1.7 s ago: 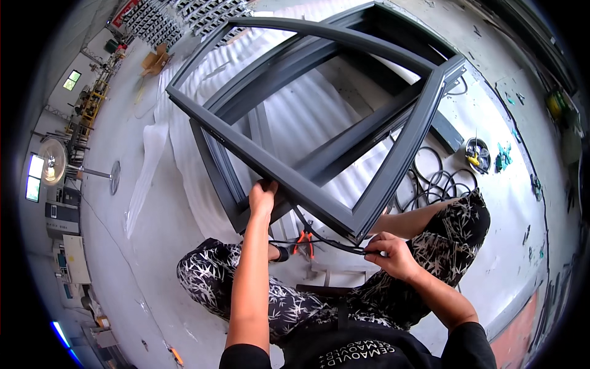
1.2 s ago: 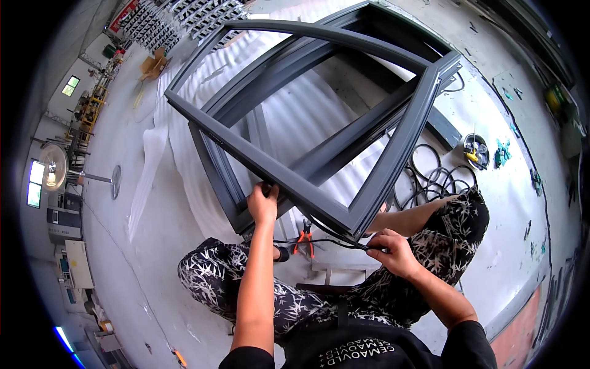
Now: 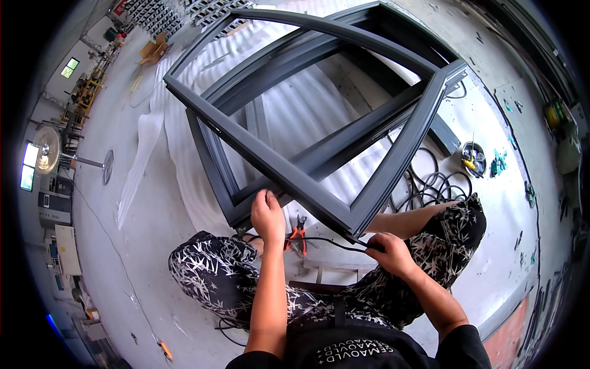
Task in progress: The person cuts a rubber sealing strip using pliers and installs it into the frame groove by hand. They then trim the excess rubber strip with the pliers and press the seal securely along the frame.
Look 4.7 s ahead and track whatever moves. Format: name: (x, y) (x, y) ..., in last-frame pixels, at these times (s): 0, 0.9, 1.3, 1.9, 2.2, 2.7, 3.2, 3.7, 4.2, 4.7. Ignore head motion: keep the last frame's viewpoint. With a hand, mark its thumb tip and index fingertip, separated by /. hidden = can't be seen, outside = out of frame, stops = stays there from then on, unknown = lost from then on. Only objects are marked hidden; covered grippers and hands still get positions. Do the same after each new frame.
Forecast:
black rubber sealing strip: (350, 246) (353, 246) (353, 248) (352, 252) (354, 250) (357, 246) (357, 245) (355, 242) (357, 254) (347, 278)
left hand: (269, 192)/(266, 190) (293, 195)/(297, 194) (290, 191)/(297, 193) (305, 202)/(306, 202) (309, 206)/(312, 206) (322, 217)/(325, 216) (330, 222)/(329, 220) (274, 183)/(286, 183) (282, 185)/(292, 191) (285, 228)/(297, 224)
right hand: (369, 253)/(371, 247) (364, 254)/(363, 252) (363, 255)/(362, 252) (361, 255)/(360, 255) (363, 252)/(361, 255) (367, 251)/(367, 244) (367, 250)/(368, 245) (368, 249)/(370, 244) (377, 139)/(381, 131) (373, 195)/(388, 203)

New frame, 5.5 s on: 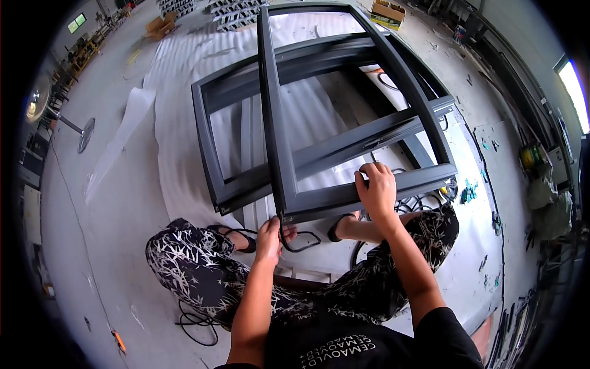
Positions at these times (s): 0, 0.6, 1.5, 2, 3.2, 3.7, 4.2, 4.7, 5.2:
dark grey window sash frame: (346, 111) (343, 113) (344, 123) (344, 127) (340, 129) stops
black rubber sealing strip: (309, 242) (305, 241) (310, 239) (307, 244) (297, 242) (267, 222) (268, 218) (286, 226) (297, 244)
orange-handled pliers: (271, 236) (271, 236) (271, 236) (271, 236) (271, 236) (271, 236) (277, 227) (315, 217) (291, 262)
left hand: (275, 217)/(285, 219) (276, 209)/(273, 211) (275, 226)/(283, 230) (280, 220)/(284, 223) (284, 233)/(292, 240) (293, 237)/(301, 242) (298, 248)/(304, 247) (285, 235)/(295, 237) (288, 227)/(293, 232)
right hand: (360, 175)/(365, 177) (312, 190)/(321, 195) (311, 187)/(322, 194) (311, 190)/(322, 196) (327, 234)/(325, 228) (293, 238)/(297, 238) (296, 230)/(301, 231) (336, 217)/(333, 215) (314, 266)/(307, 276)

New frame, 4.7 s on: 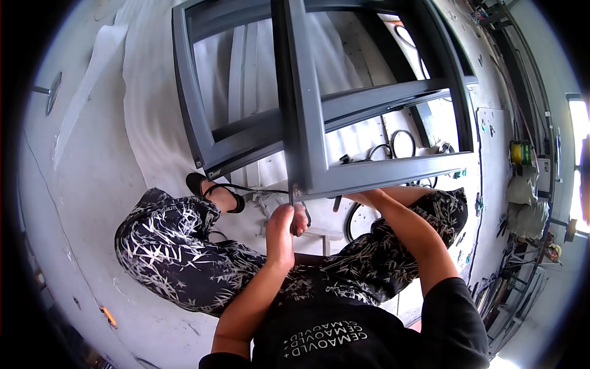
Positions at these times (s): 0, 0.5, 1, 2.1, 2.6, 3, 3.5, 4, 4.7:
black rubber sealing strip: (290, 196) (302, 218) (294, 217) (263, 196) (256, 195) (257, 195) (259, 196) (294, 207) (308, 215)
orange-handled pliers: (339, 197) (331, 274) (334, 242) (323, 221) (318, 213) (317, 213) (328, 226) (319, 218) (307, 206)
left hand: (289, 207)/(301, 210) (292, 196)/(297, 203) (291, 196)/(296, 201) (294, 201)/(293, 204) (293, 205)/(290, 201) (291, 208)/(289, 205) (293, 203)/(290, 200) (300, 201)/(300, 204) (283, 188)/(289, 187)
right hand: (341, 179)/(336, 176) (324, 247)/(311, 253) (331, 241)/(324, 221) (335, 227)/(328, 213) (334, 221)/(324, 207) (334, 220)/(326, 208) (337, 233)/(337, 224) (302, 195)/(304, 190) (315, 216)/(311, 222)

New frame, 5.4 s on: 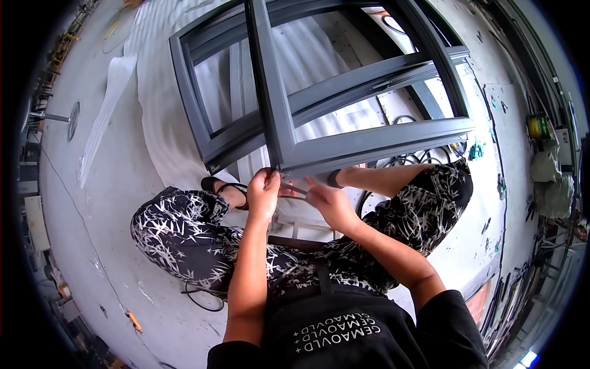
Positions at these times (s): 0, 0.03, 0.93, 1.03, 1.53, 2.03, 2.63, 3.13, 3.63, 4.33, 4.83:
dark grey window sash frame: (355, 68) (355, 68) (355, 68) (355, 68) (355, 68) (355, 68) (355, 68) (355, 68) (352, 67) (318, 62) (319, 57)
black rubber sealing strip: (297, 191) (297, 191) (296, 196) (296, 191) (298, 187) (294, 182) (298, 183) (300, 182) (300, 177) (339, 154) (353, 151)
left hand: (277, 171)/(280, 172) (276, 171)/(280, 172) (278, 175)/(282, 174) (280, 175)/(283, 176) (269, 174)/(279, 179) (273, 168)/(279, 173) (283, 176)/(285, 177) (288, 178)/(294, 179) (295, 174)/(299, 172) (226, 157)/(229, 159) (228, 157)/(231, 158)
right hand: (306, 198)/(307, 200) (308, 195)/(309, 194) (305, 198)/(305, 210) (308, 195)/(312, 200) (311, 184)/(314, 178) (311, 181)/(312, 174) (319, 182)/(316, 177) (319, 184)/(312, 176) (318, 183)/(314, 175) (438, 150)/(438, 130) (470, 162)/(470, 143)

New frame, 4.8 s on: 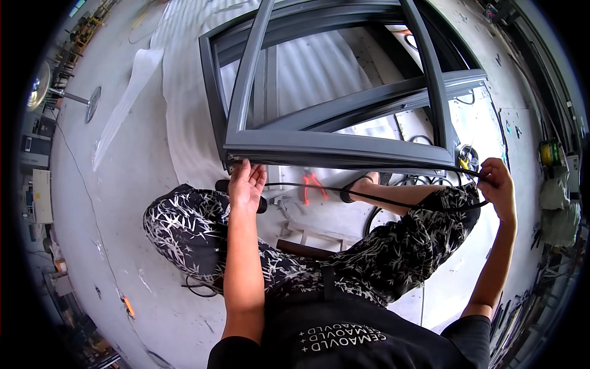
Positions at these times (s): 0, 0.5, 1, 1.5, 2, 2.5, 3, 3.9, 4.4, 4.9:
black rubber sealing strip: (369, 166) (371, 176) (369, 176) (367, 173) (372, 183) (387, 187) (386, 182) (358, 177) (363, 198) (361, 175)
left hand: (245, 159)/(248, 161) (244, 158)/(244, 160) (254, 162)/(255, 162) (262, 166)/(264, 161) (264, 164)/(269, 161) (357, 188)/(364, 180) (359, 176)/(359, 181) (260, 161)/(258, 162) (263, 172)/(267, 167) (266, 168)/(265, 173)
right hand: (479, 187)/(482, 167) (465, 181)/(464, 187) (463, 184)/(459, 185) (451, 180)/(447, 178) (446, 200)/(445, 192) (443, 197)/(441, 199) (436, 200)/(442, 181) (427, 190)/(429, 185) (440, 212)/(438, 220) (433, 183)/(433, 191)

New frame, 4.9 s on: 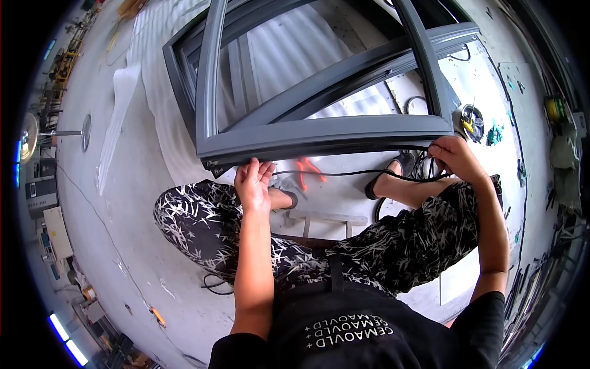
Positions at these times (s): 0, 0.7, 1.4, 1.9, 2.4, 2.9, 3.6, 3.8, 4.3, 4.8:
black rubber sealing strip: (350, 150) (351, 149) (358, 150) (366, 150) (376, 153) (381, 151) (386, 150) (392, 149) (394, 148) (400, 147)
left hand: (255, 158)/(255, 163) (263, 154)/(262, 154) (282, 156)/(282, 154) (302, 157)/(305, 155) (312, 153)/(313, 149) (326, 149)/(323, 143) (340, 149)/(339, 143) (354, 149)/(353, 144) (363, 145)/(359, 138) (379, 144)/(378, 140)
right hand: (433, 149)/(434, 158) (428, 152)/(430, 152) (426, 155)/(429, 154) (427, 158)/(429, 156) (426, 162)/(427, 158) (422, 159)/(426, 159) stops

